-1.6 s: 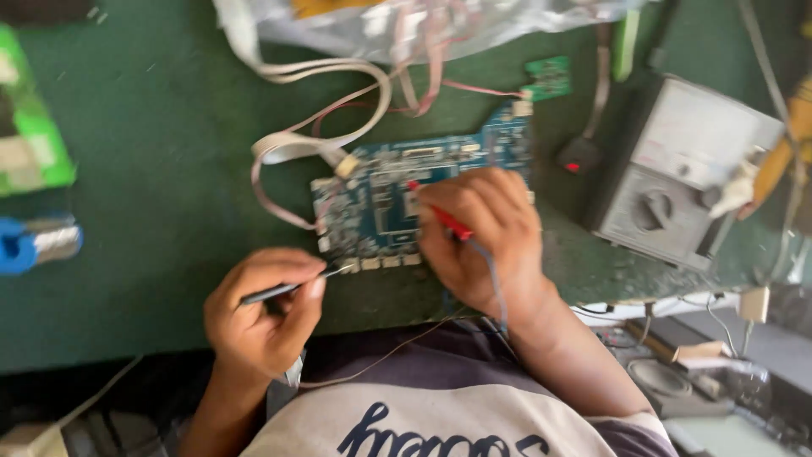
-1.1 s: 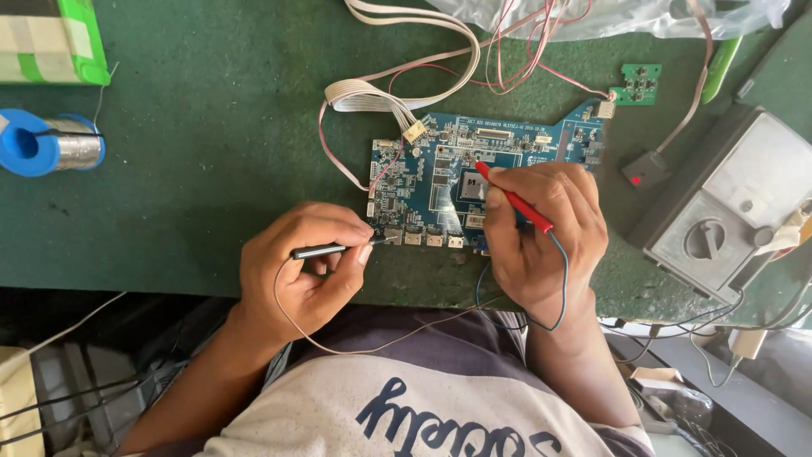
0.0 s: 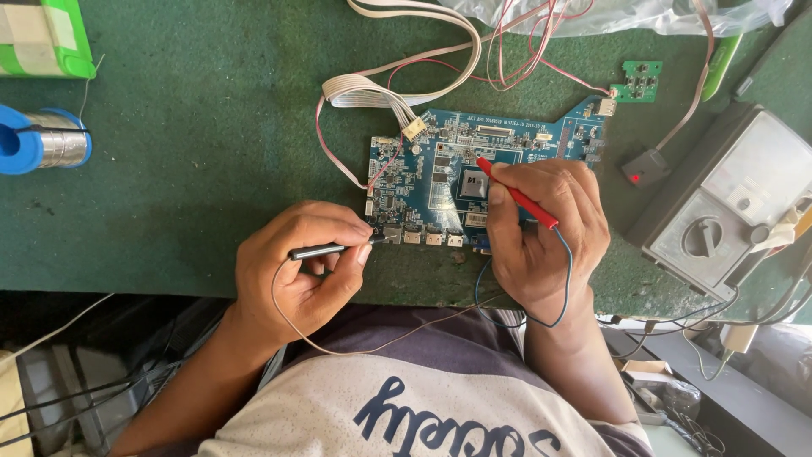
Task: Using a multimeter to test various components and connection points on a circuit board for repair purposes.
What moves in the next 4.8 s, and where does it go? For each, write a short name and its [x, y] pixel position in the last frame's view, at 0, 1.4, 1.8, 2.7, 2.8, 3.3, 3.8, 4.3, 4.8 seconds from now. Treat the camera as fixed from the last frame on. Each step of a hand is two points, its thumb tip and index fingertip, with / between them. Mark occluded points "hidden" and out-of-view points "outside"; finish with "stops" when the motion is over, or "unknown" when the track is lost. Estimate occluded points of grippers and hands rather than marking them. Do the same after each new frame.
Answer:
red multimeter probe: [521, 199] [523, 201] [522, 201] [521, 203] [521, 202] [522, 203] [526, 207] [599, 230] [638, 303]
right hand: [502, 182]/[497, 178] [502, 183]/[497, 178] [500, 185]/[496, 178] [500, 184]/[497, 177] [499, 184]/[496, 177] [503, 184]/[497, 177] [513, 193]/[505, 185] [582, 214]/[575, 198] [627, 288]/[626, 275]

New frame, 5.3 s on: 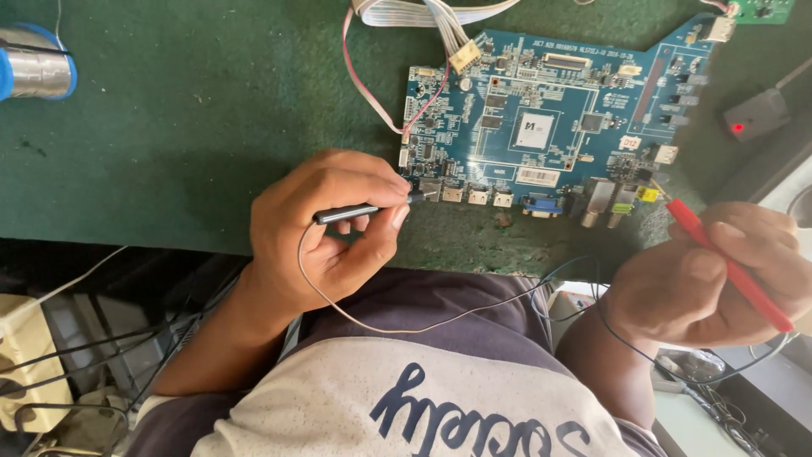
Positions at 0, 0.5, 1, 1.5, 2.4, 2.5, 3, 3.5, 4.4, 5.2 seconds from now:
red multimeter probe: [727, 264] [733, 255] [733, 254] [752, 246] [753, 226] [762, 231] [779, 246] [778, 239] [782, 259] [766, 243]
right hand: [720, 260]/[723, 242] [727, 252]/[727, 233] [735, 250]/[725, 234] [747, 246]/[740, 222] [752, 226]/[746, 197] [759, 232]/[756, 204] [776, 243]/[773, 221] [759, 228]/[770, 214] [787, 253]/[770, 222] [768, 252]/[756, 213]

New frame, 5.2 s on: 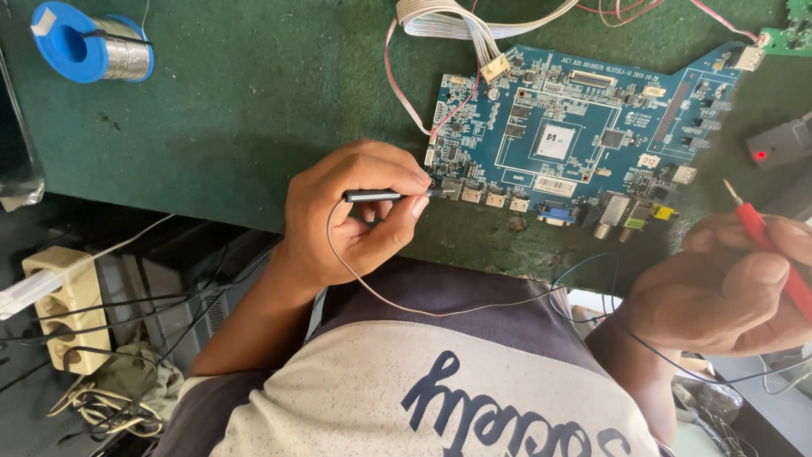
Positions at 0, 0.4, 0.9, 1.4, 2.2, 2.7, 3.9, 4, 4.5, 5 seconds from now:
red multimeter probe: [777, 259] [779, 267] [773, 265] [772, 268] [767, 265] [766, 265] [756, 260] [755, 260] [749, 248] [734, 234]
right hand: [775, 267]/[771, 229] [772, 261]/[766, 231] [765, 260]/[754, 232] [761, 256]/[767, 229] [762, 250]/[756, 228] [762, 250]/[753, 230] [748, 243]/[747, 225] [747, 242]/[745, 225] [744, 239]/[737, 215] [720, 226]/[723, 208]

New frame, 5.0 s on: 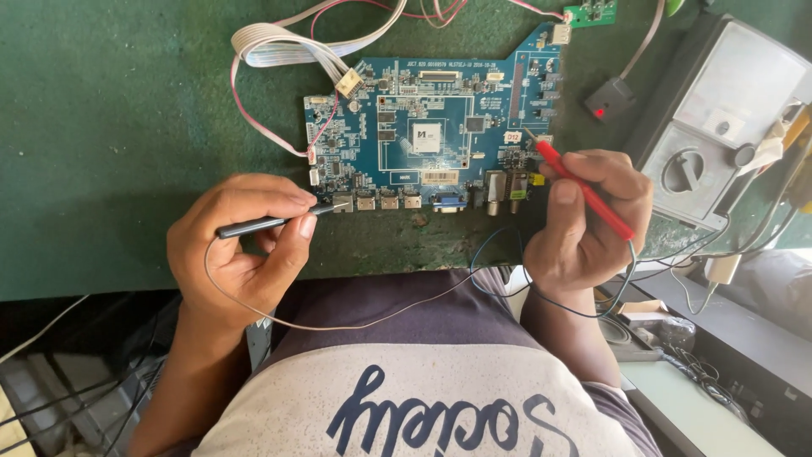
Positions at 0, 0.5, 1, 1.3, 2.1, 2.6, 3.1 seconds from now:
red multimeter probe: [585, 190] [572, 174] [558, 166] [556, 165] [577, 171] [592, 172] [591, 180]
left hand: [307, 214]/[302, 217] [303, 207]/[300, 212] [304, 205]/[298, 211] [303, 205]/[297, 211] [308, 213]/[303, 209] [308, 219]/[298, 207] [295, 203]/[290, 194]
right hand: [570, 186]/[574, 170] [556, 158]/[553, 151] [539, 146]/[535, 144] [538, 145]/[532, 143] [562, 146]/[554, 145] [581, 151]/[571, 149] [579, 164]/[572, 161]

